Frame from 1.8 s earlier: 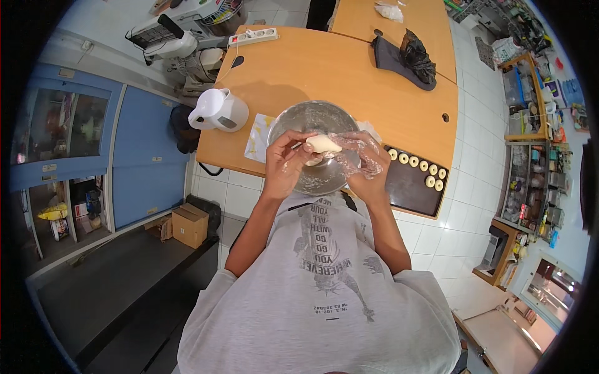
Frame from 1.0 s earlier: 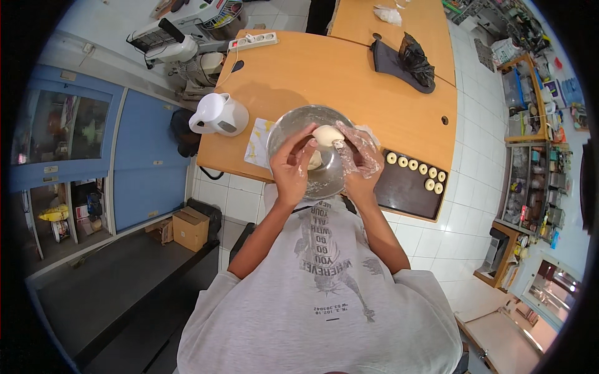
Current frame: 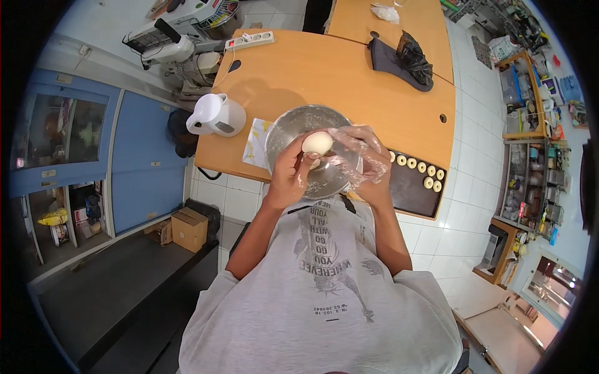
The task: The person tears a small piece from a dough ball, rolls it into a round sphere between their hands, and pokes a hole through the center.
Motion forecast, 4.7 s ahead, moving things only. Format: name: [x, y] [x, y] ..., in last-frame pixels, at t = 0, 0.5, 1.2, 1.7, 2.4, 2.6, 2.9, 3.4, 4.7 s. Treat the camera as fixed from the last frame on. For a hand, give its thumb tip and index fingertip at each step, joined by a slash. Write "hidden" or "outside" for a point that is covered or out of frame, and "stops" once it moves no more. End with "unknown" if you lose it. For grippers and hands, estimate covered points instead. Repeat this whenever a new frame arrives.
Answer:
small pale dough ball: [317, 143] [310, 152] [328, 150] [328, 148] [320, 159] [322, 157] [328, 149] [322, 151] [319, 149]
left hand: [316, 150]/[323, 132] [333, 159]/[327, 149] [334, 174]/[328, 135] [320, 157]/[321, 137] [308, 157]/[317, 150] [308, 158]/[311, 145] [323, 170]/[320, 131] [324, 161]/[328, 144] [318, 155]/[322, 132]
right hand: [334, 159]/[335, 137] [339, 165]/[330, 150] [330, 166]/[331, 138] [331, 165]/[335, 138] [327, 175]/[330, 149] [321, 173]/[328, 145] [328, 164]/[336, 138] [332, 159]/[334, 138] [332, 162]/[331, 144]

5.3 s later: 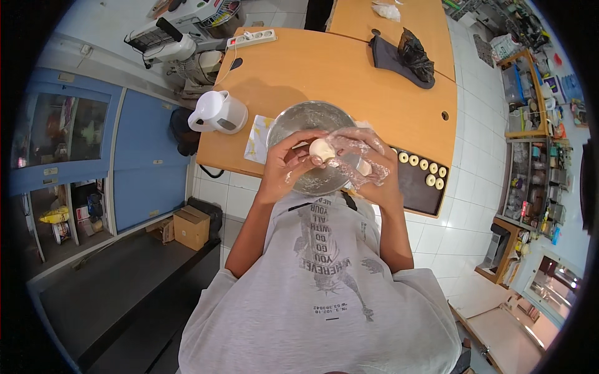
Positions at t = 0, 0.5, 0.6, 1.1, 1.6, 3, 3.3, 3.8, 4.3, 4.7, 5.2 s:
small pale dough ball: [322, 151] [322, 154] [321, 155] [319, 150] [321, 148] [321, 163] [318, 150] [318, 150] [316, 145] [318, 153] [321, 156]
left hand: [322, 160]/[323, 132] [319, 159]/[326, 139] [318, 156]/[326, 138] [312, 144]/[326, 135] [314, 150]/[325, 132] [316, 147]/[328, 164] [312, 146]/[326, 141] [315, 152]/[322, 135] unknown
right hand: [337, 165]/[336, 144] [342, 165]/[339, 148] [343, 167]/[338, 152] [344, 163]/[339, 145] [343, 158]/[339, 144] [344, 171]/[336, 156] [338, 166]/[337, 147] [337, 160]/[338, 145] [335, 161]/[334, 143] [342, 161]/[338, 142] [342, 165]/[338, 148]

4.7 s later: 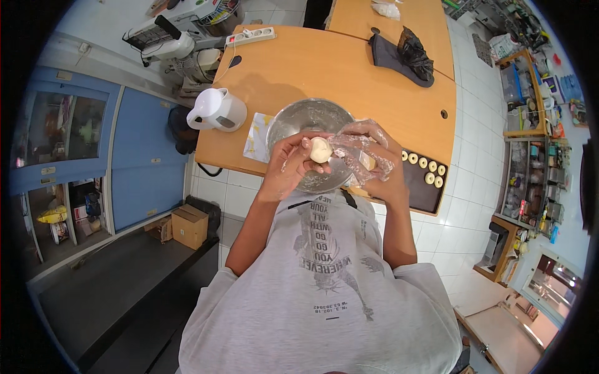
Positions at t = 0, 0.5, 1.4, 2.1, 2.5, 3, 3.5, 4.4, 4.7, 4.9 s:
left hand: [303, 136]/[326, 136] [311, 137]/[330, 144] [314, 139]/[335, 150] [317, 143]/[324, 132] [313, 140]/[325, 139] [314, 139]/[331, 150] [312, 141]/[323, 130] [298, 132]/[320, 119] [294, 120]/[326, 119] [294, 119]/[322, 105]
right hand: [344, 158]/[340, 139] [344, 162]/[340, 145] [344, 164]/[339, 146] [343, 159]/[344, 140] [342, 161]/[341, 140] [345, 164]/[340, 148] [345, 154]/[343, 140] [325, 161]/[326, 136] [315, 154]/[312, 129] [312, 130]/[311, 103]

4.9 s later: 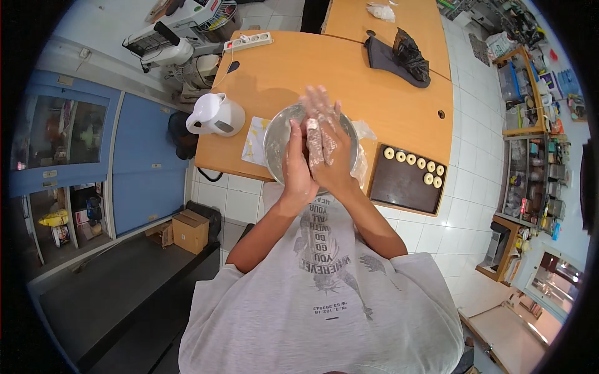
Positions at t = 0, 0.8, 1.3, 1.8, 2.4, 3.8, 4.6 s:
left hand: [288, 121]/[317, 107] [278, 133]/[297, 113] [271, 138]/[294, 114] [222, 122]/[254, 96] [237, 128]/[272, 112] [291, 147]/[322, 122] [279, 130]/[321, 113]
right hand: [307, 132]/[305, 104] [293, 159]/[280, 132] [293, 137]/[283, 111] [239, 159]/[227, 138] [241, 149]/[239, 125] [309, 152]/[317, 128] [301, 169]/[291, 150]

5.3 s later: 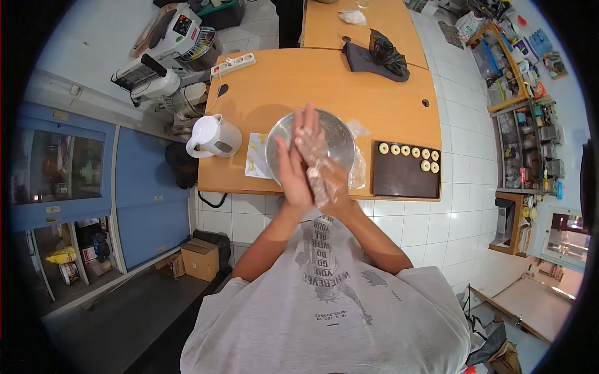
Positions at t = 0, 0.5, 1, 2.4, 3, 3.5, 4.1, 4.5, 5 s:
small pale dough ball: hidden hidden hidden [311, 170] [325, 154] [307, 169] hidden hidden hidden
left hand: [279, 139]/[303, 111] [291, 155]/[302, 133] [290, 151]/[309, 128] [289, 138]/[316, 118] [274, 134]/[292, 109] [272, 138]/[284, 109] [280, 134]/[295, 110] [279, 132]/[295, 110] [289, 142]/[309, 118]
right hand: [303, 171]/[297, 143] [305, 181]/[297, 157] [307, 176]/[296, 156] [304, 164]/[294, 134] [334, 123]/[305, 110] [311, 146]/[293, 122] [309, 140]/[302, 115] [300, 146]/[290, 123] [298, 169]/[285, 146]

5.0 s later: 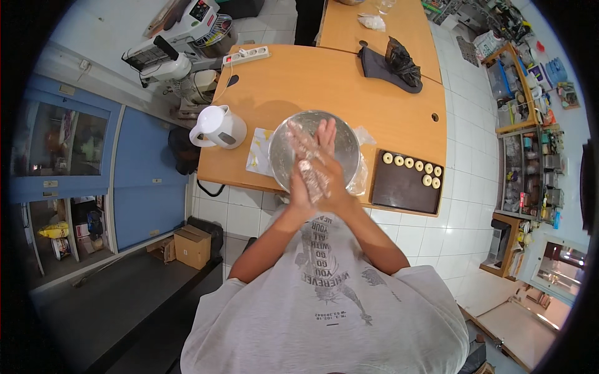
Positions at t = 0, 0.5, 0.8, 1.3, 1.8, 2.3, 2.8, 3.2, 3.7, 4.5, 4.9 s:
small pale dough ball: hidden hidden [331, 160] [335, 168] [331, 167] [327, 167] hidden hidden hidden [320, 175] [309, 174]
left hand: [297, 144]/[321, 122] [291, 137]/[317, 119] [304, 136]/[334, 120] [313, 140]/[338, 129] [311, 149]/[329, 129] [296, 148]/[293, 108] [284, 140]/[313, 118] [287, 139]/[331, 124] [288, 144]/[324, 121] [290, 143]/[327, 126] [275, 145]/[314, 123]
right hand: [303, 172]/[294, 147] [308, 175]/[304, 150] [326, 158]/[319, 132] [360, 156]/[346, 125] [318, 163]/[305, 141] [335, 136]/[303, 120] [304, 186]/[295, 157] [311, 182]/[293, 160] [307, 183]/[296, 161] [324, 147]/[333, 102] [317, 173]/[341, 122]

